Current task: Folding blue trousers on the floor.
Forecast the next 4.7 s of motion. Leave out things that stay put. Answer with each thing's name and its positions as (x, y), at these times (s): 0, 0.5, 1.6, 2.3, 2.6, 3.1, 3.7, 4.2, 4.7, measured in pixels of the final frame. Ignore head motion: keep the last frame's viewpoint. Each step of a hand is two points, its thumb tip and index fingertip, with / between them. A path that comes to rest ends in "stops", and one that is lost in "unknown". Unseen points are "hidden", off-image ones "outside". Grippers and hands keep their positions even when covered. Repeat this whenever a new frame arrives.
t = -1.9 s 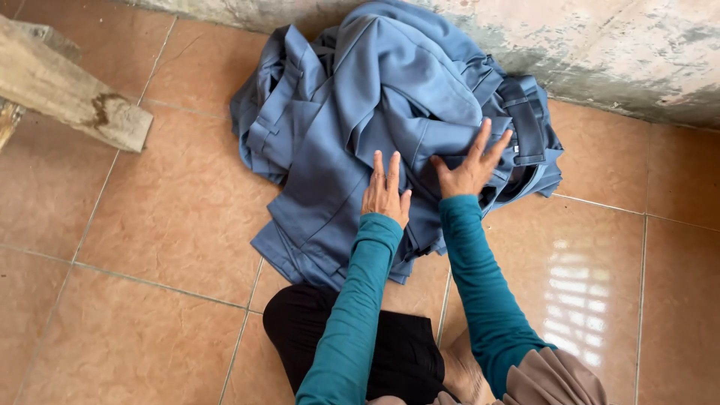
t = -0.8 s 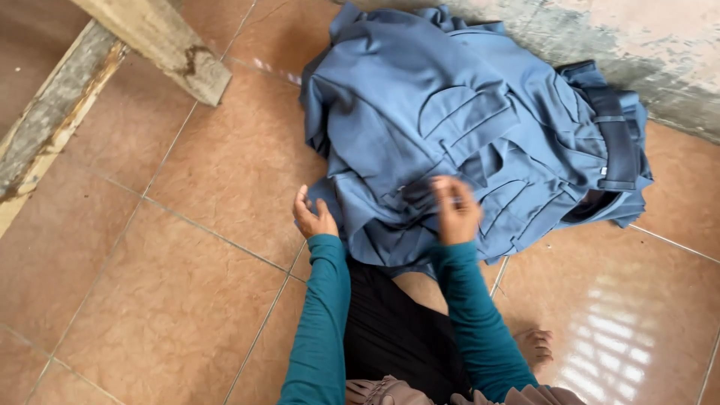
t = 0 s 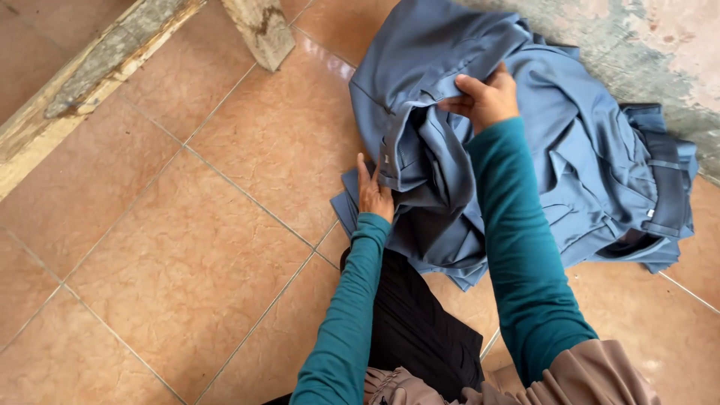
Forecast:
blue trousers: (416, 180) (367, 147) (295, 176) (275, 217) (250, 241) (232, 279) (236, 280) (200, 316) (195, 320)
blue trousers: (484, 101) (475, 119) stops
left hand: (380, 180)/(381, 158) (334, 197)/(342, 200) (289, 259)/(290, 256) (210, 330)/(225, 341) (219, 298)/(243, 304) (161, 382)/(169, 404) (227, 307)/(213, 292) (159, 364)/(143, 350) (241, 280)/(229, 269)
right hand: (458, 80)/(471, 61) (388, 150)/(377, 156) (283, 243)/(274, 224) (283, 285)/(257, 266) (263, 308)/(242, 290) (268, 326)/(238, 311) (271, 335)/(240, 316) (280, 324)/(245, 316) (282, 322)/(255, 308)

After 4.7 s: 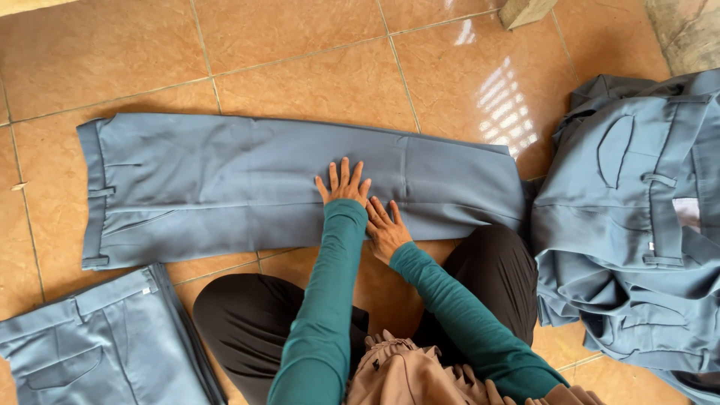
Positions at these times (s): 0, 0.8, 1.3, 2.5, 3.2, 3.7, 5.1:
blue trousers: (304, 186) (272, 197) (264, 193) (270, 192) (279, 189) (274, 188) (247, 193)
left hand: (368, 181)/(359, 164) (288, 196)/(281, 174) (348, 181)/(339, 161) (330, 150)/(327, 137) (323, 144)/(319, 139) (310, 135)/(306, 135) (364, 192)/(369, 189)
right hand: (369, 240)/(358, 211) (348, 212)/(348, 212) (437, 180)/(448, 168) (456, 176)/(476, 148) (467, 160)/(476, 154) (472, 161)/(479, 153) (379, 198)/(380, 178)

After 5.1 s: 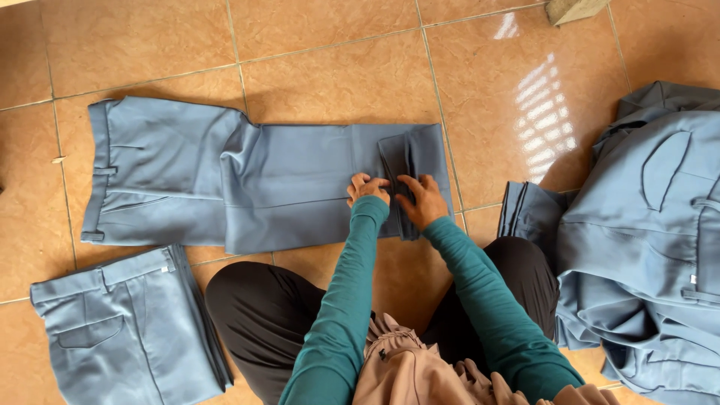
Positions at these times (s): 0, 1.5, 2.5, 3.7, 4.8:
blue trousers: (264, 182) (346, 182) (303, 169) (311, 176) (311, 176)
left hand: (382, 189)/(388, 187) (419, 191)/(413, 174) (335, 189)/(322, 182) (390, 194)/(391, 169) (395, 200)/(397, 176)
right hand: (396, 198)/(399, 177) (586, 157)/(579, 138) (406, 172)/(410, 156) (387, 183)/(397, 163) (396, 190)/(410, 168)

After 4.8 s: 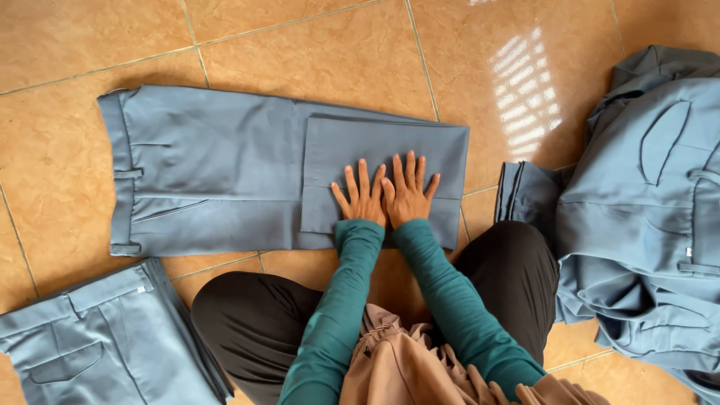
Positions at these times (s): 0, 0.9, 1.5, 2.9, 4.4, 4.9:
blue trousers: (292, 174) (291, 175) (333, 173) (389, 175) (371, 183) (371, 183)
left hand: (381, 193)/(382, 166) (344, 206)/(325, 183) (390, 223)/(364, 198) (339, 219)/(329, 209) (364, 200)/(358, 179) (329, 171)/(303, 150)
right hand: (381, 181)/(395, 156) (430, 189)/(451, 169) (499, 200)/(510, 180) (437, 186)/(443, 160) (362, 193)/(359, 171) (398, 157)/(416, 133)

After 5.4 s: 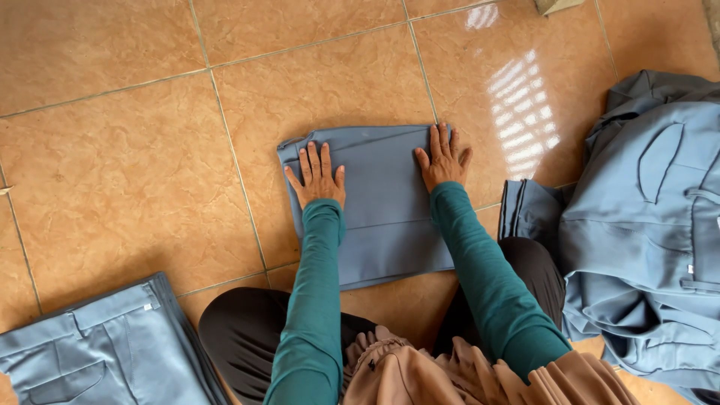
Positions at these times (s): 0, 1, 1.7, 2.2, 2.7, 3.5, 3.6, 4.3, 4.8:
blue trousers: (377, 202) (377, 202) (377, 202) (377, 202) (383, 196) (336, 247) (316, 254) (358, 180) (374, 198)
left hand: (342, 168)/(324, 145) (377, 237)/(361, 215) (368, 209)/(358, 187) (334, 201)/(318, 180) (331, 218)/(301, 216) (312, 276)/(299, 271) (321, 271)/(293, 265) (295, 211)/(266, 210) (314, 230)/(293, 222)
right hand: (416, 149)/(433, 126) (394, 227)/(402, 202) (400, 199)/(407, 177) (411, 176)/(413, 154) (402, 271)/(416, 216) (396, 272)/(380, 243) (395, 266)/(387, 237) (402, 227)/(417, 201) (437, 233)/(452, 200)

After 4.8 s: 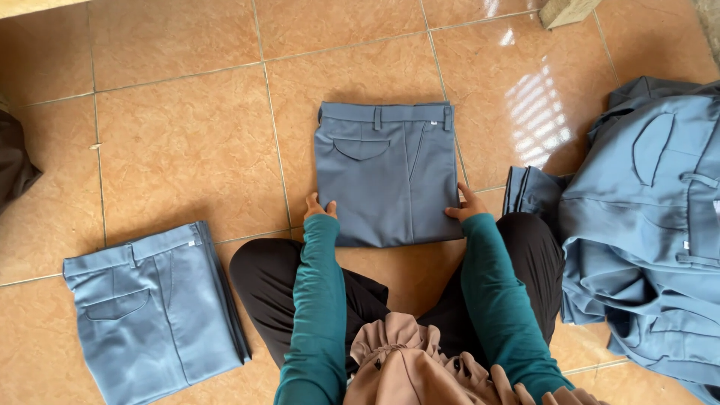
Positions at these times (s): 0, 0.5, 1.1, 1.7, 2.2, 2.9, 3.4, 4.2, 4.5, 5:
blue trousers: (388, 174) (388, 174) (386, 172) (386, 172) (386, 172) (386, 172) (388, 174) (392, 174) (393, 172) (309, 146)
left hand: (333, 202)/(316, 195) (334, 209)/(311, 198) (364, 183)/(347, 163) (369, 153)/(356, 133) (384, 146)/(376, 122) (382, 164)/(369, 142) (342, 180)/(311, 174) (347, 176)/(336, 181) (346, 174)/(338, 181) (263, 140)/(248, 140)
right hand: (445, 210)/(460, 181) (453, 207)/(462, 184) (414, 179)/(428, 159) (411, 152)/(424, 130) (393, 141)/(397, 117) (386, 156)/(395, 134) (437, 162)/(462, 147) (436, 164)/(450, 165) (434, 160)/(449, 159) (344, 135)/(359, 130)

